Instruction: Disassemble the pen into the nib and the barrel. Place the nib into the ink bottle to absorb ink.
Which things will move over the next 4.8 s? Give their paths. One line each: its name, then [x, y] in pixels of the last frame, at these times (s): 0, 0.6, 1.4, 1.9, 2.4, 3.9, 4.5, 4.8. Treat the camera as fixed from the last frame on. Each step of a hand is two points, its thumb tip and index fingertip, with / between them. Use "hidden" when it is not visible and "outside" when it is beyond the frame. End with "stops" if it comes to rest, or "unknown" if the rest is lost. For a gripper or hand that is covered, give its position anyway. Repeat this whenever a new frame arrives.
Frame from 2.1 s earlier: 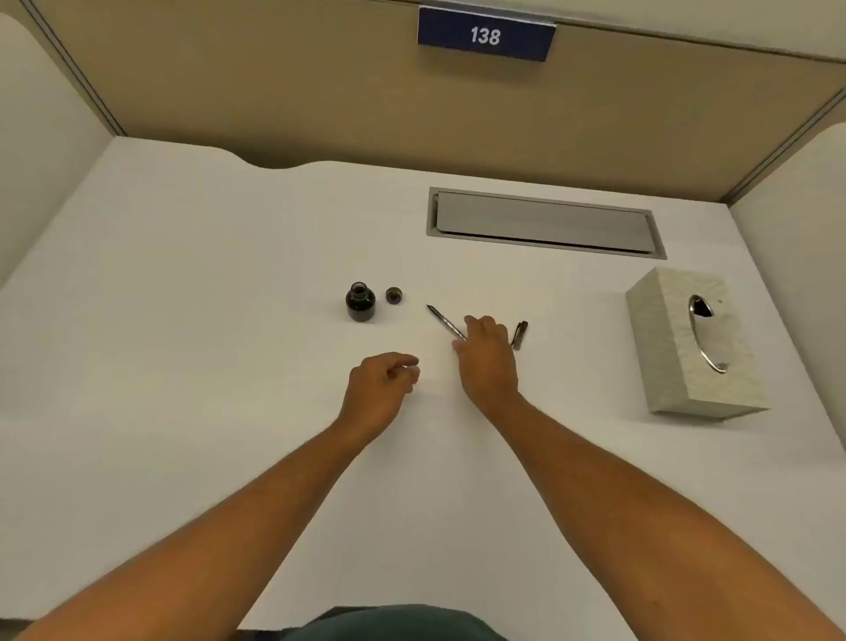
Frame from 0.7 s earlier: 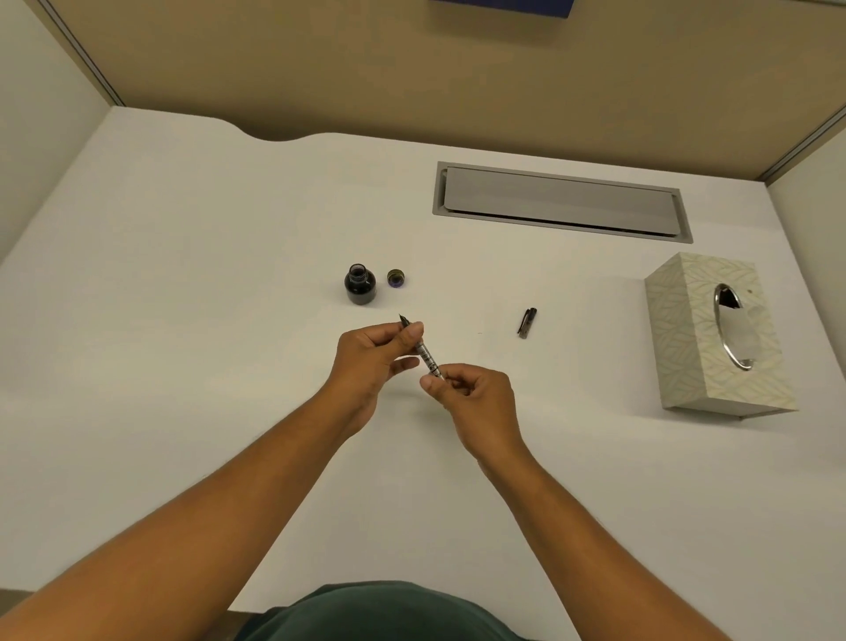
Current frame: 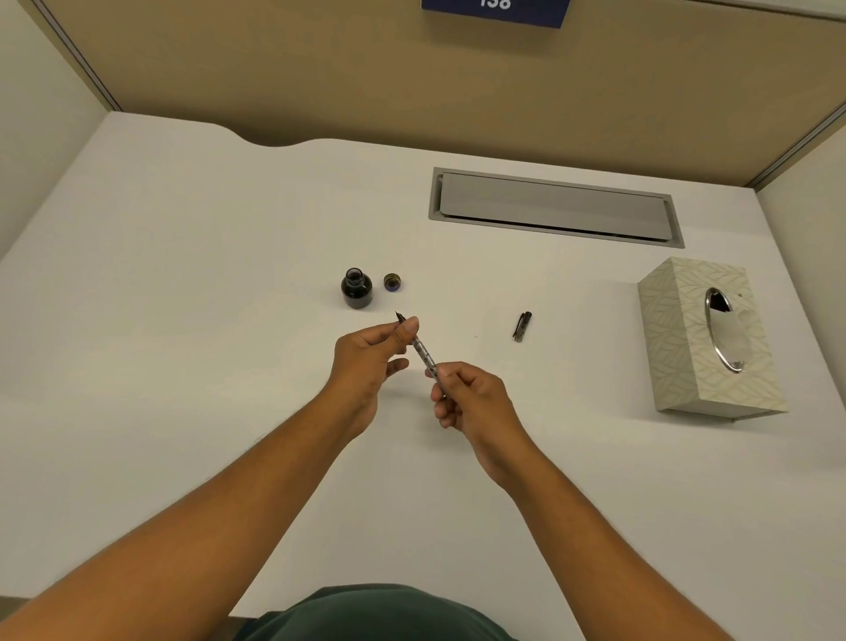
pen nib section with red-tipped ink converter: [415, 341] [412, 341] [410, 343] [408, 344] [396, 339] [377, 338] [347, 260] [355, 224]
patterned silver pen barrel: [432, 367] [433, 364] [430, 362] [439, 372] [431, 364] [492, 382] stops
left hand: [413, 322]/[416, 328] [411, 325]/[412, 332] [409, 327]/[410, 338] [407, 326]/[410, 339] [390, 315]/[390, 329] [361, 331]/[361, 334] [340, 274]/[350, 268] [355, 243]/[357, 237]
right hand: [443, 369]/[426, 376] [433, 369]/[432, 377] [426, 364]/[425, 385] [438, 349]/[420, 378] [432, 369]/[433, 376] [409, 345]/[408, 341] [352, 223]/[349, 214] [358, 193]/[353, 186]

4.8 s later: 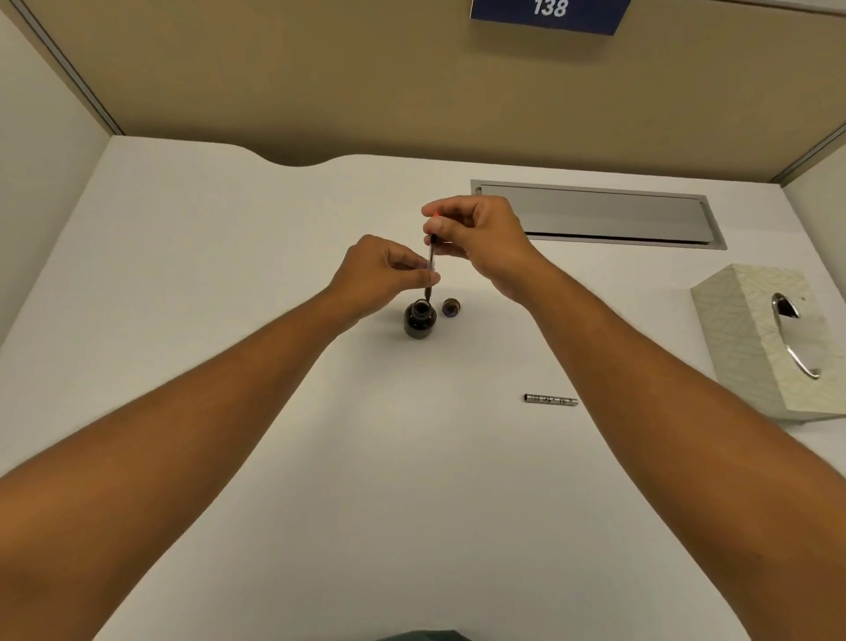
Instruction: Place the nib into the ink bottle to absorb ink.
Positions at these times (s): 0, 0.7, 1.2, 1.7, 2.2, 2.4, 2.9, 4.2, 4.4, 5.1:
pen nib section with red-tipped ink converter: [432, 258] [427, 275] [427, 280] [427, 282] [426, 285] [427, 286] [426, 289] [425, 297] stops
left hand: [435, 278]/[432, 271] [430, 293]/[423, 288] [429, 295]/[422, 291] [430, 297]/[420, 290] [431, 301]/[422, 294] [431, 300]/[422, 294] [431, 302]/[422, 295] [431, 305]/[423, 301] stops
right hand: [436, 225]/[428, 216] [424, 247]/[423, 247] [420, 253]/[428, 255] [420, 256]/[431, 262] [429, 258]/[421, 261] [417, 261]/[429, 266] [424, 265]/[427, 270] [414, 279]/[426, 282] [424, 282]/[421, 283] [412, 276]/[433, 287]

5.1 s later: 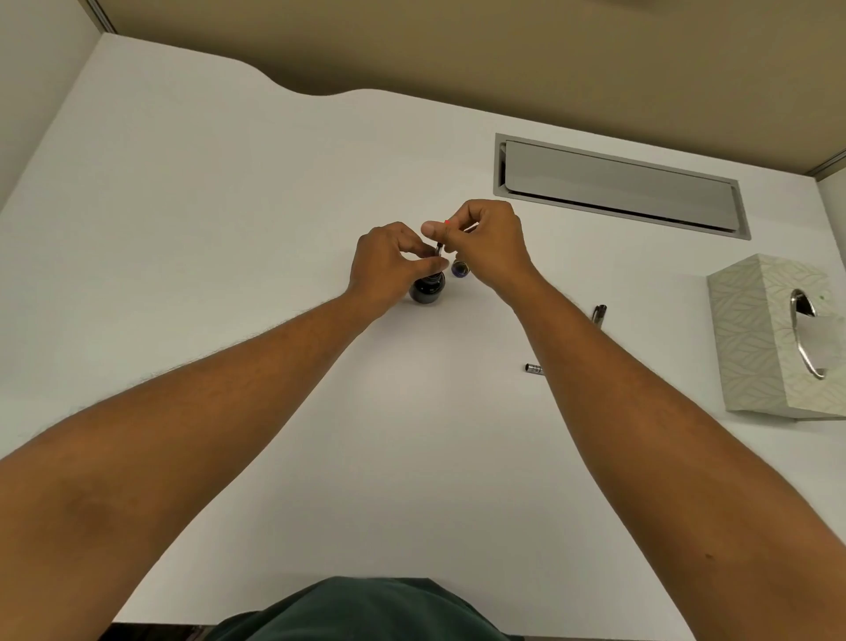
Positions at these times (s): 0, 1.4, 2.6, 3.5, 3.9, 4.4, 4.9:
right hand: [427, 226]/[447, 241] [438, 235]/[440, 240] [434, 231]/[430, 231] [430, 229]/[429, 225] [421, 228]/[440, 239] [421, 223]/[436, 239] [425, 225]/[444, 241]

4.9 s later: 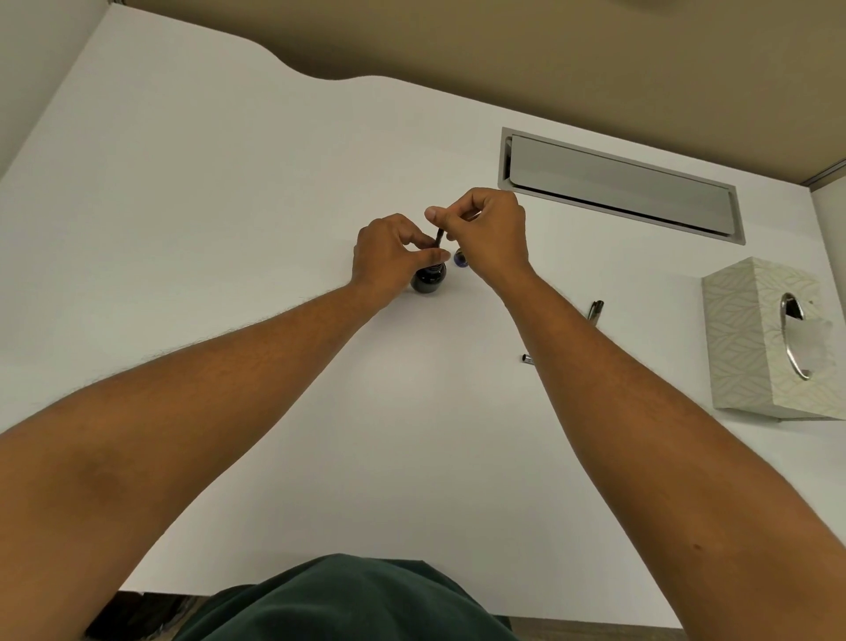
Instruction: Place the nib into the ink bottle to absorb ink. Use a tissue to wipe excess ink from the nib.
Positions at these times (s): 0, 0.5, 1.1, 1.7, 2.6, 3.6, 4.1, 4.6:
pen nib section with red-tipped ink converter: [439, 238] [435, 233] [431, 231] [428, 221] [616, 274] [694, 301] [677, 294] [647, 301]
white tissue: [806, 341] [806, 341] [806, 341] [806, 341] [806, 341] outside [660, 349] [643, 349]
left hand: [448, 252]/[434, 247] [444, 242]/[435, 239] [442, 233]/[433, 227] [442, 220]/[430, 216] [628, 264]/[613, 276] [708, 289]/[691, 302] [696, 287]/[669, 297] [664, 293]/[639, 301]
right hand: [432, 211]/[450, 229] [427, 212]/[439, 222] [473, 226]/[468, 251] [477, 231]/[466, 255] [695, 313]/[676, 309] outside [710, 322]/[685, 316] [674, 329]/[636, 318]

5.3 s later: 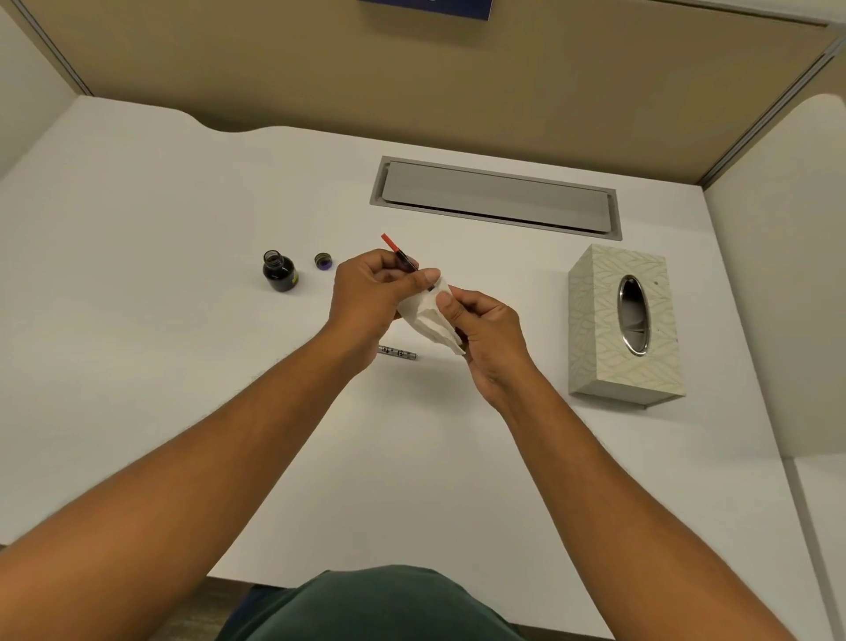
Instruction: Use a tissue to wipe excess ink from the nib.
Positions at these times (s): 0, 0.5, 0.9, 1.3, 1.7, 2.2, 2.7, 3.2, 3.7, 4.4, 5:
pen nib section with red-tipped ink converter: [410, 266] [401, 265] [410, 268] [412, 270] [415, 271] [410, 267] [413, 264] [420, 259] [414, 255] [407, 260] [390, 262]
white tissue: [428, 315] [425, 310] [424, 311] [425, 310] [426, 310] [435, 306] [440, 296] [446, 295] [445, 294] [436, 303] [428, 310]
left hand: [432, 277]/[416, 274] [425, 275]/[410, 274] [435, 277]/[415, 279] [435, 279]/[420, 280] [434, 276]/[419, 280] [426, 266]/[415, 272] [436, 267]/[422, 273] [433, 269]/[426, 260] [429, 262]/[423, 257] [419, 268]/[414, 262] [404, 256]/[396, 263]
right hand: [442, 297]/[436, 289] [449, 322]/[446, 306] [443, 302]/[445, 289] [441, 303]/[435, 294] [440, 304]/[438, 295] [457, 309]/[451, 289] [446, 301]/[453, 289] [449, 295]/[459, 292] [447, 294]/[459, 287] [438, 301]/[441, 291] [446, 300]/[441, 299]

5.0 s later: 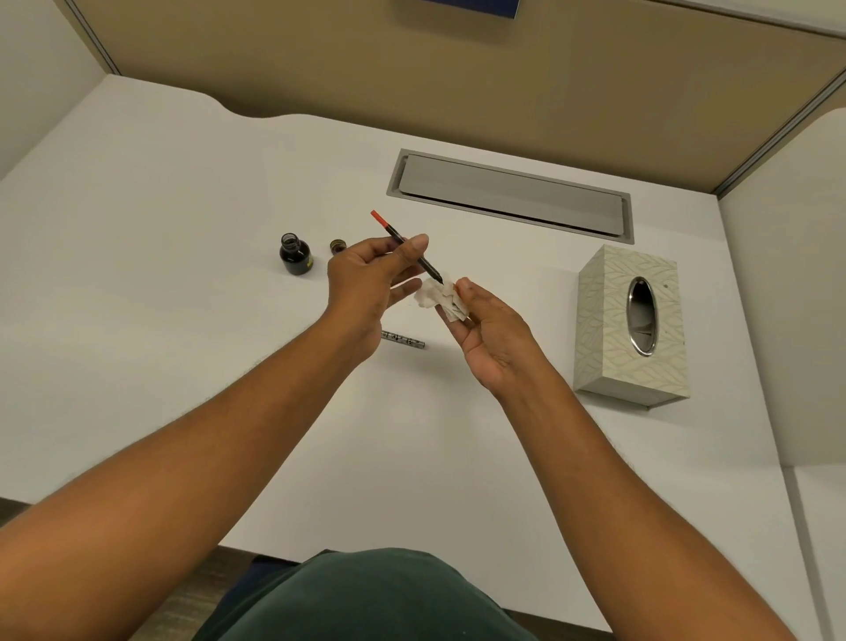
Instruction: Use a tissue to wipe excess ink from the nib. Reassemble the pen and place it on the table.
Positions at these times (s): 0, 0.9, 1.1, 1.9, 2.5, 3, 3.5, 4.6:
pen nib section with red-tipped ink converter: [407, 247] [401, 250] [404, 248] [391, 234] [330, 242] [290, 242] [280, 228] [303, 257]
white tissue: [442, 297] [433, 284] [431, 285] [433, 292] [329, 283] [259, 274] [256, 263] [276, 276]
left hand: [422, 242]/[413, 249] [416, 249]/[409, 253] [421, 250]/[415, 251] [410, 240]/[401, 236] [346, 245]/[332, 245] [298, 257]/[274, 254] [269, 242]/[279, 233] [292, 247]/[297, 250]
right hand: [460, 288]/[455, 287] [446, 283]/[442, 276] [443, 279]/[441, 273] [441, 293]/[461, 291] [339, 283]/[362, 284] [290, 219]/[293, 233] [296, 228]/[284, 227] [385, 339]/[387, 340]

